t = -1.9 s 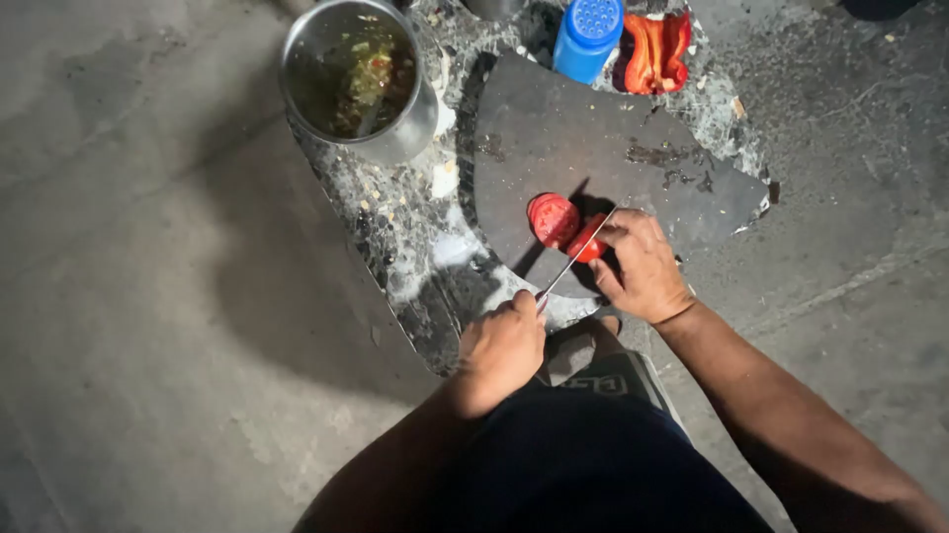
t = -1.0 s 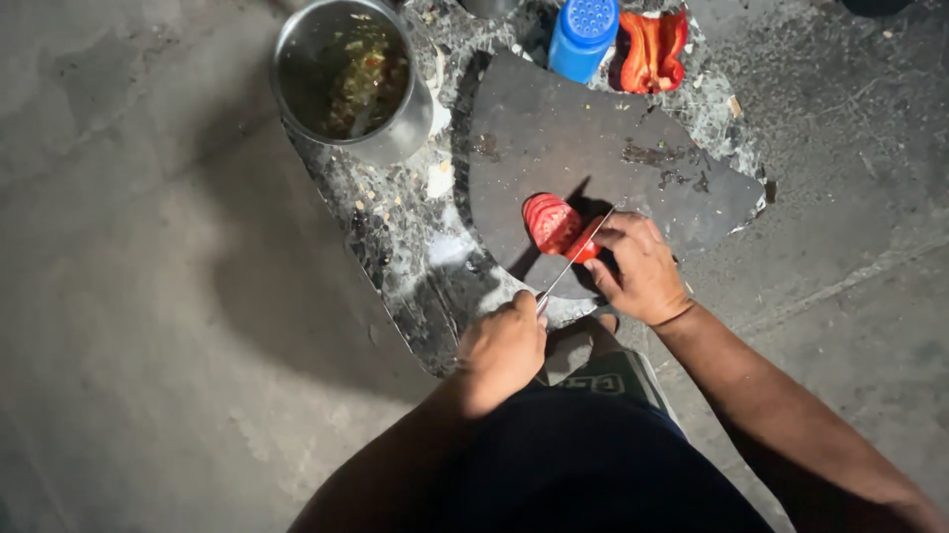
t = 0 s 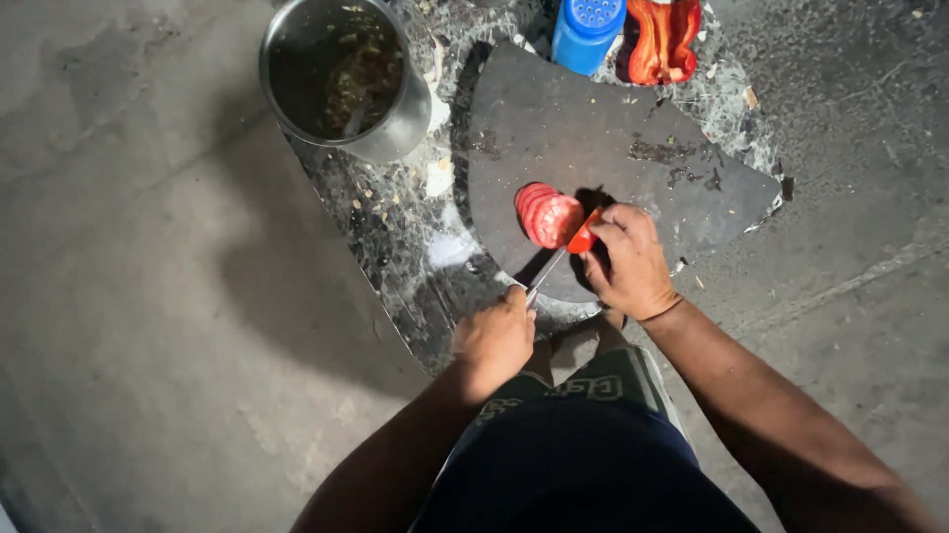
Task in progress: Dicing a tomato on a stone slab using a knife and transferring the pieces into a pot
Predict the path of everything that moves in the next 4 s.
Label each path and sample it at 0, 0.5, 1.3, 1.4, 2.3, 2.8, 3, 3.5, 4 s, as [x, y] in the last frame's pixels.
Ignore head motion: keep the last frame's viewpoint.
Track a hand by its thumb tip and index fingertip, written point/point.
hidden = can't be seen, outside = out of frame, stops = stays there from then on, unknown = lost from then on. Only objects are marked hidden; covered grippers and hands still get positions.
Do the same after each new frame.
kitchen knife: [547, 268] [571, 256] [573, 255] [581, 247] [589, 243] [581, 251] [560, 270] [571, 269] [569, 269]
left hand: [533, 318]/[519, 307] [549, 319]/[531, 301] [555, 306]/[546, 298] [548, 299]/[542, 295] [559, 304]/[552, 293] [554, 299]/[546, 297] [532, 321]/[523, 312] [545, 326]/[532, 311] [546, 327]/[538, 312]

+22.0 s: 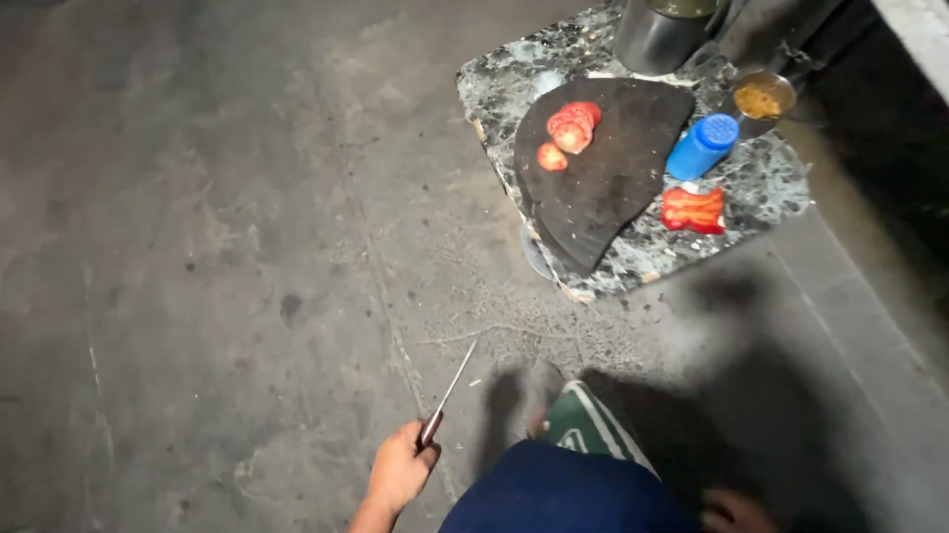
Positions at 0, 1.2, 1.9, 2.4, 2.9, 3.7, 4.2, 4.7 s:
kitchen knife: [443, 401] hidden hidden hidden hidden [575, 134] [580, 133] [571, 131]
tomato end piece: [552, 157] [574, 245] outside [440, 311] [406, 278] [574, 166] [572, 172] [564, 168]
right hand: [684, 493]/[691, 492] [572, 250]/[578, 249] outside [452, 302]/[455, 313] [411, 271]/[415, 281] [565, 160]/[565, 167] [567, 159]/[564, 171] [554, 153]/[551, 164]

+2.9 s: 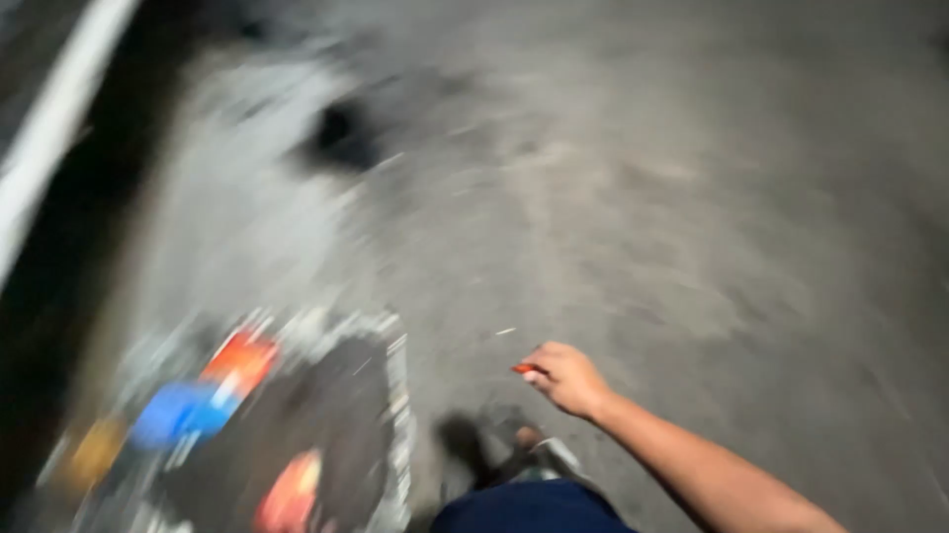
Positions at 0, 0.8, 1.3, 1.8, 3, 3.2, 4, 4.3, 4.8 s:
kitchen knife: hidden [305, 485] [301, 482] [309, 485] [322, 483] [318, 466] [345, 507] [324, 509] [309, 522]
tomato end piece: [523, 369] [324, 453] [328, 450] [334, 458] [338, 451] [342, 440] [347, 438] [321, 454] [340, 447]
right hand: [517, 370]/[517, 364] [329, 460]/[333, 452] [327, 460]/[337, 449] [337, 472]/[346, 460] [338, 467]/[344, 459] [345, 463]/[352, 454] [354, 454]/[356, 446] [333, 496]/[314, 478] [313, 392]/[302, 392]

